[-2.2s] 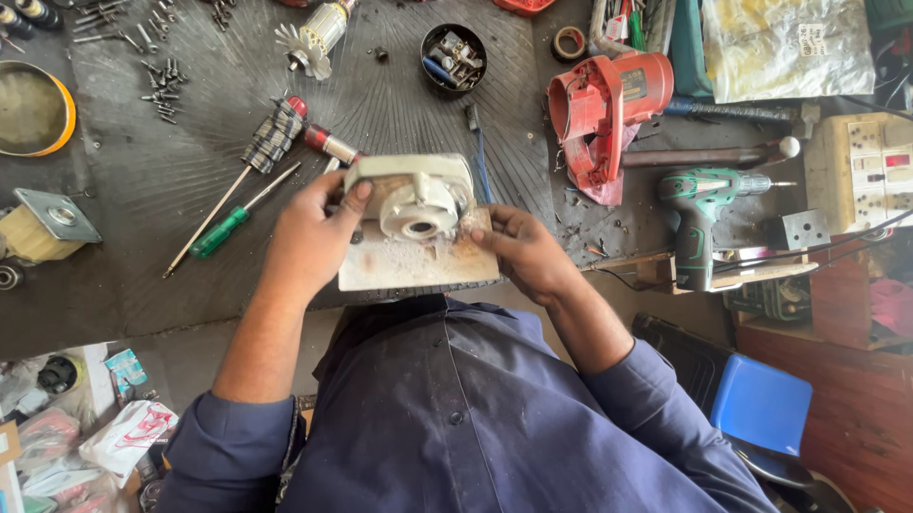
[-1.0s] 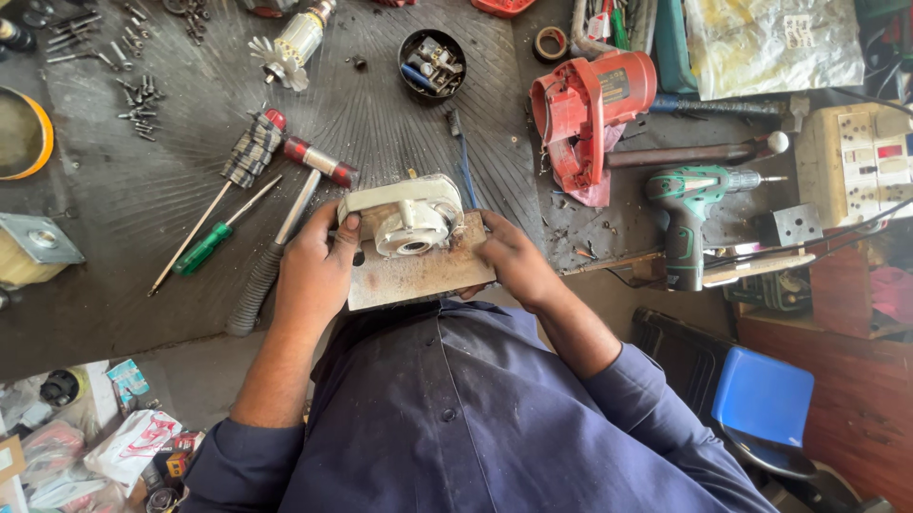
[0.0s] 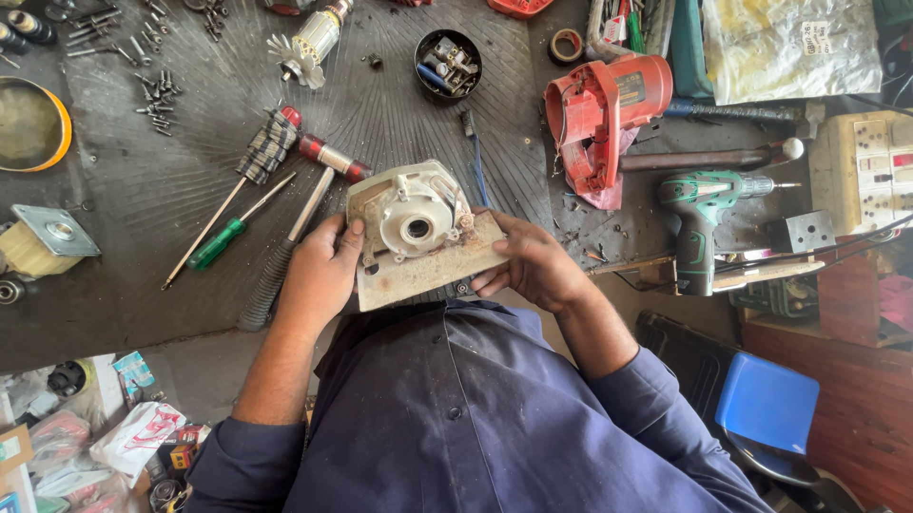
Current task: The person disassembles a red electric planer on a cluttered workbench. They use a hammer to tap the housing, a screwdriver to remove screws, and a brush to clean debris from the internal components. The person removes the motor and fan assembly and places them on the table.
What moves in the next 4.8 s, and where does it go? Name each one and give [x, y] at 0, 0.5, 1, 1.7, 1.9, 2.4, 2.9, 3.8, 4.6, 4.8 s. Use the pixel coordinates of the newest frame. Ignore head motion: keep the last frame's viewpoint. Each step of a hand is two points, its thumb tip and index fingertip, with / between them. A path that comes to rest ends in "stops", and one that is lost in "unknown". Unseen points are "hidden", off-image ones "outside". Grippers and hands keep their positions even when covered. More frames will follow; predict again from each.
metal gear housing with base plate: [418, 234] [383, 227] [381, 229] [389, 222] [389, 217] [367, 227] [351, 229] [370, 222] stops
green-handled screwdriver: [237, 225] [237, 225] [237, 225] [237, 225] [237, 225] [237, 225] [231, 250] [351, 281] stops
left hand: [362, 225]/[359, 225] [386, 228]/[341, 181] [347, 207]/[333, 180] [375, 260]/[328, 180] [368, 263]/[329, 177] [272, 232]/[261, 216] [216, 257]/[210, 232] [315, 314]/[335, 278] [321, 313]/[343, 278] [322, 313]/[342, 278]
right hand: [501, 241]/[467, 210] [462, 292]/[440, 272] [434, 311]/[426, 249] [450, 282]/[443, 238] [459, 284]/[432, 241] [420, 301]/[389, 260] [373, 291]/[409, 226] [360, 282]/[392, 228] stops

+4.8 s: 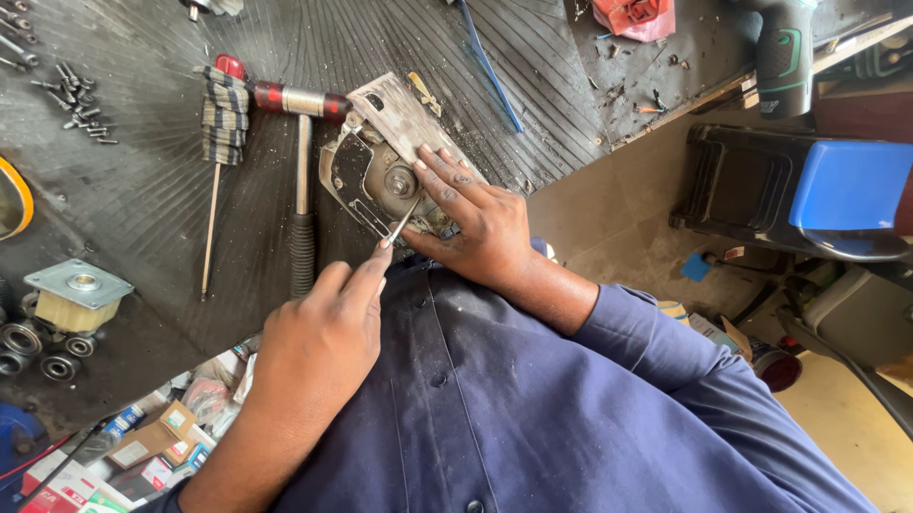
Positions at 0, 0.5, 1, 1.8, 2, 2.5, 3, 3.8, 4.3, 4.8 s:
metal gear housing with base plate: [391, 165] [390, 166] [390, 169] [389, 166] [389, 167] [391, 169] [390, 171] [370, 174] [373, 164] [373, 159]
green-handled screwdriver: [395, 234] [396, 234] [397, 229] [401, 231] [397, 229] [402, 223] [401, 229] [346, 210] [346, 200] [348, 190]
left hand: [380, 292]/[385, 248] [378, 299]/[385, 250] [363, 284]/[376, 251] [379, 301]/[390, 243] [375, 283]/[386, 240] [374, 272]/[385, 234] [387, 290]/[388, 247] [327, 263]/[326, 230] [326, 249]/[323, 216] [319, 235]/[326, 206]
right hand: [407, 235]/[418, 162] [406, 234]/[416, 164] [407, 233]/[419, 164] [411, 226]/[419, 164] [410, 226]/[418, 164] [413, 227]/[421, 164] [409, 232]/[418, 167] [365, 207]/[383, 82] [365, 195]/[373, 105] [368, 189]/[376, 110]

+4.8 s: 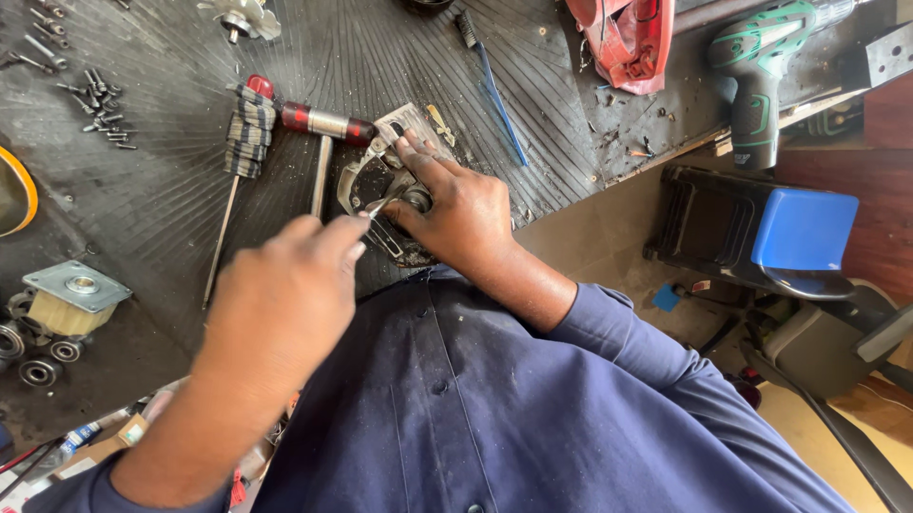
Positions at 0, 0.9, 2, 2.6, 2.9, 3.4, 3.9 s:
green-handled screwdriver: [371, 212] [374, 225] [383, 212] [382, 216] [389, 200] [385, 214] [385, 218]
left hand: [348, 253]/[355, 227] [354, 272]/[366, 229] [359, 273]/[372, 221] [360, 285]/[371, 230] [370, 262]/[384, 211] [372, 272]/[380, 221] [365, 284]/[377, 227]

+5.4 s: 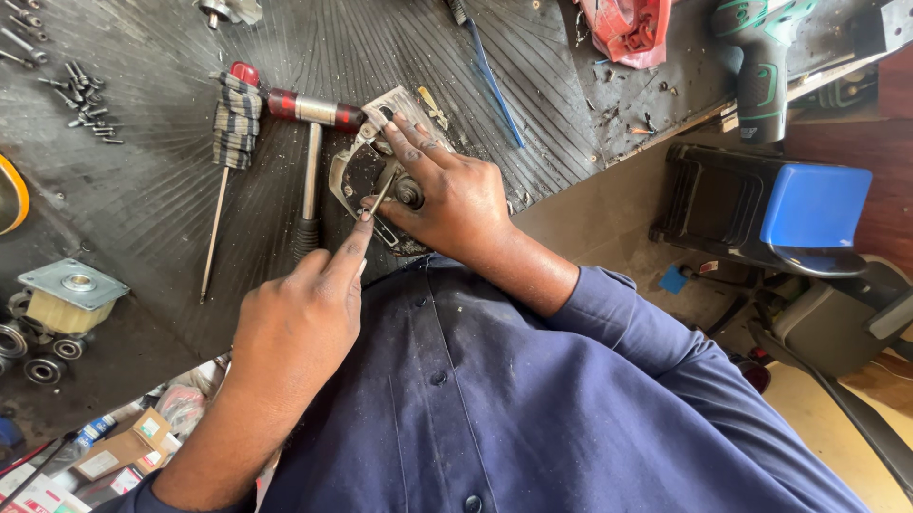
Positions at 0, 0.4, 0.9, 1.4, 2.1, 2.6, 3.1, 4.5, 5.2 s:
metal gear housing with base plate: [391, 172] [390, 173] [390, 173] [393, 173] [391, 170] [393, 173] [393, 203] [422, 209] [372, 121]
green-handled screwdriver: [374, 205] [375, 204] [374, 201] [373, 205] hidden hidden [316, 240] hidden hidden
left hand: [360, 271]/[369, 215] [352, 276]/[366, 216] [351, 274]/[364, 216] [360, 271]/[366, 214] [349, 236]/[366, 200] [349, 223]/[364, 201] [271, 171]/[223, 89] [380, 171]/[328, 134] [382, 184]/[383, 159]
right hand: [379, 211]/[390, 126] [380, 209]/[392, 127] [381, 211]/[389, 122] [380, 212]/[392, 121] [386, 206]/[390, 125] [379, 201]/[390, 123] [397, 178]/[373, 159] [251, 256]/[283, 259] [277, 250]/[285, 243]

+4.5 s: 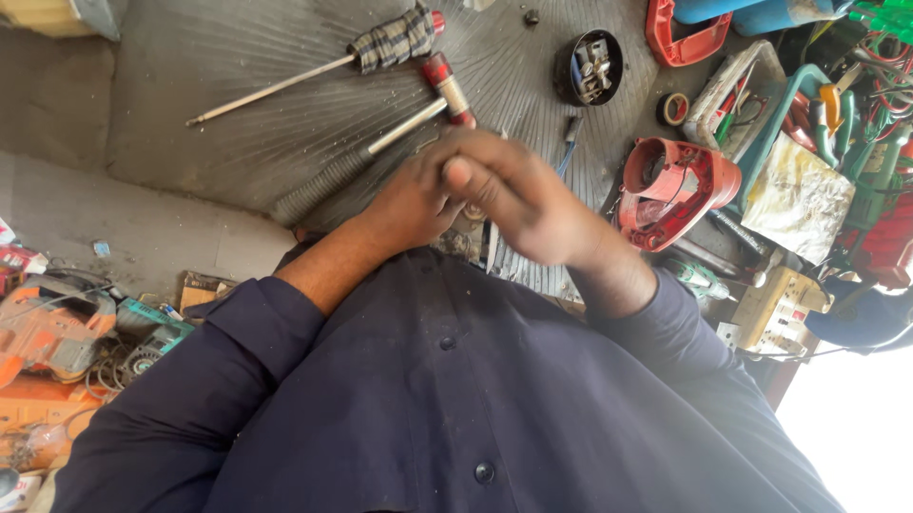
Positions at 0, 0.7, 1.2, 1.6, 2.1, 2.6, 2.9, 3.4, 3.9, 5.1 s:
metal gear housing with base plate: [466, 232] [496, 142] [499, 136] [498, 143] [499, 138] [500, 134] [500, 137] [467, 224] [462, 192] [462, 192]
green-handled screwdriver: hidden hidden hidden hidden hidden hidden hidden [457, 172] [352, 109] [352, 127]
blue toothbrush: [568, 148] [568, 148] [568, 148] [568, 148] [568, 148] [568, 148] [568, 148] [568, 148] [568, 148] [558, 171]
left hand: [491, 185]/[489, 133] [500, 196]/[507, 182] [493, 182]/[502, 169] [489, 188]/[499, 177] [490, 186]/[501, 173] [497, 192]/[505, 172] [499, 182]/[502, 157] [482, 185]/[496, 137] [375, 145]/[369, 112] [295, 152]/[299, 138]
right hand: [455, 168]/[436, 186] [440, 176]/[434, 175] [433, 167]/[428, 163] [435, 185]/[432, 187] [441, 178]/[437, 180] [450, 181]/[450, 194] [448, 169]/[454, 185] [484, 167]/[446, 163] [522, 260]/[535, 247] [558, 195]/[570, 195]

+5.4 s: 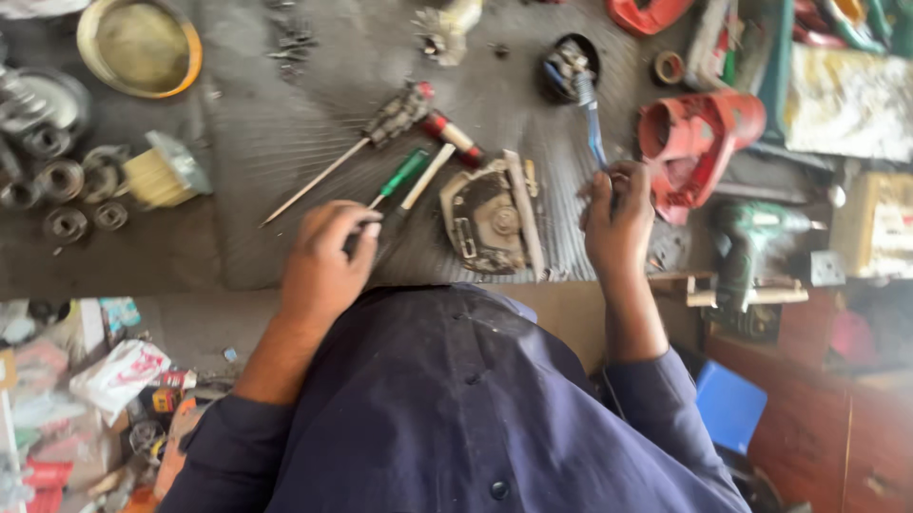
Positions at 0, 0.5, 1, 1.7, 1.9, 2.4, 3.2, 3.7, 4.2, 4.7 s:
blue toothbrush: [592, 125] [164, 46] [150, 48] [505, 113] [569, 204] [547, 203] [534, 202] [563, 252] [545, 257] [545, 239]
left hand: [374, 228]/[372, 218] [322, 288]/[334, 275] [271, 310]/[283, 302] [395, 265]/[394, 235] [451, 251]/[446, 209] [454, 241]/[446, 200] [488, 288]/[460, 191] [482, 293]/[462, 186] [485, 287]/[463, 187] [496, 289]/[472, 194]
right hand: [587, 164]/[596, 163] [216, 103]/[164, 24] [182, 104]/[138, 24] [548, 191]/[520, 145] [600, 236]/[593, 215] [599, 209]/[578, 198] [593, 199]/[561, 188] [617, 267]/[600, 253] [596, 283]/[570, 263] [600, 240]/[578, 233]

